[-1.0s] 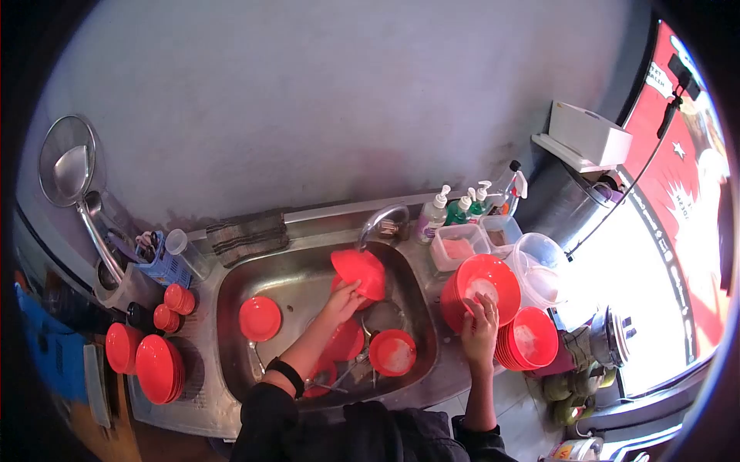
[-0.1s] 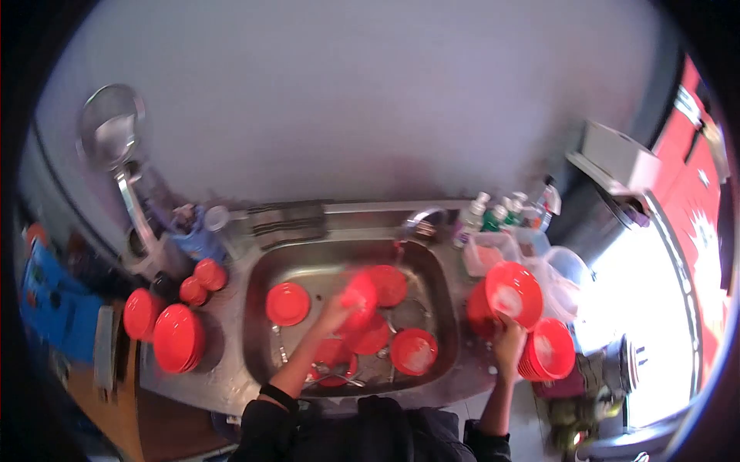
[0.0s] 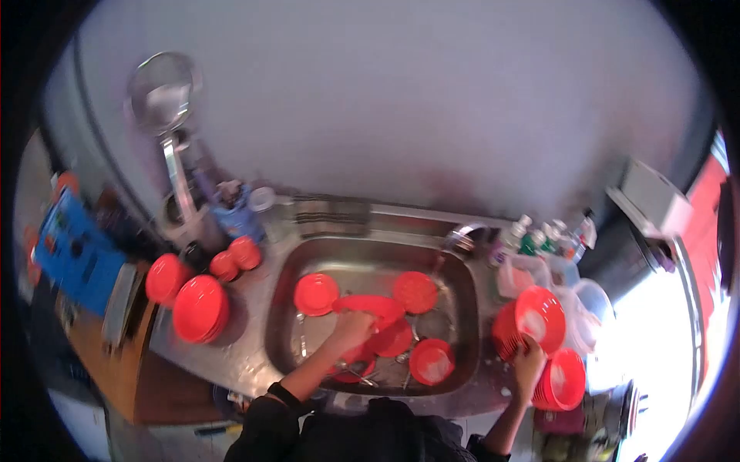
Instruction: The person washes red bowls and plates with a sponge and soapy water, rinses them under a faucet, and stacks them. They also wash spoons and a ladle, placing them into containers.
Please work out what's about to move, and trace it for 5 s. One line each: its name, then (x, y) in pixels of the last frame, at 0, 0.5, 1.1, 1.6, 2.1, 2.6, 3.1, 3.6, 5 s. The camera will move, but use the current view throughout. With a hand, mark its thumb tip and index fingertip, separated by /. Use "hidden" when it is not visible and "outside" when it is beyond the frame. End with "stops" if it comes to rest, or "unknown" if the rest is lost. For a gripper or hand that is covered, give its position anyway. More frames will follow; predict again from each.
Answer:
large red bowl: (369, 313) (229, 287) (196, 306) stops
large red bowl: (540, 320) (540, 320) (544, 317) (557, 307) (498, 289) (427, 287) (432, 281) (423, 281) (412, 273)
left hand: (376, 327)/(373, 321) (244, 321)/(240, 311) (218, 321)/(212, 314) (224, 322)/(213, 312) (182, 323)/(172, 326) (221, 301)/(203, 295) (245, 303)/(233, 295) (365, 295)/(362, 281) (401, 284)/(404, 279)
right hand: (522, 344)/(525, 336) (524, 343)/(527, 333) (527, 336)/(530, 327) (544, 344)/(549, 335) (503, 335)/(504, 328) (439, 296)/(438, 292) (461, 296)/(458, 290) (458, 284)/(442, 277) (440, 281)/(436, 273)

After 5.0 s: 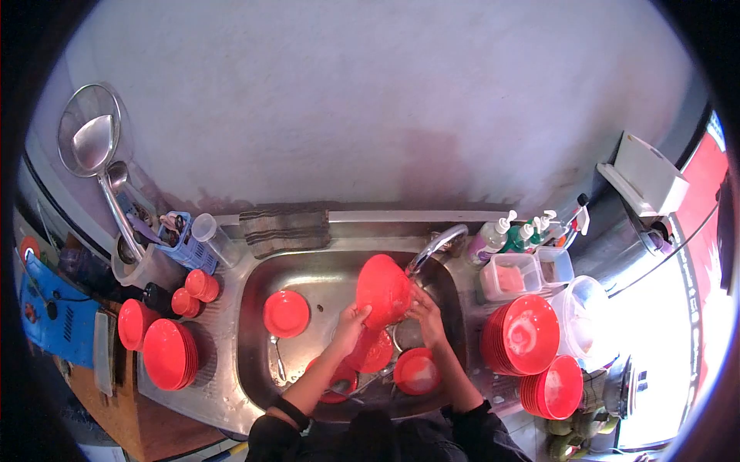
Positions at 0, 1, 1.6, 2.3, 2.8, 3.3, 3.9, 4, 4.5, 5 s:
large red bowl: (383, 291) (390, 294) (396, 291) (392, 296) (392, 282) (392, 291) (370, 334) (375, 346) (383, 349) (289, 315)
left hand: (371, 307)/(374, 299) (384, 334)/(395, 320) (334, 325)/(339, 323) (333, 329)/(348, 326) (333, 328)/(350, 327) (341, 332)/(358, 334) (347, 335)/(360, 334) (344, 340)/(355, 336) (337, 337)/(359, 332) (303, 356)/(302, 344)
right hand: (416, 299)/(410, 287) (414, 313)/(420, 294) (417, 311)/(428, 289) (415, 314)/(421, 287) (412, 305)/(420, 282) (414, 310)/(429, 286) (412, 349)/(407, 330) (415, 358)/(405, 342) (437, 366)/(423, 358) (504, 348)/(507, 336)

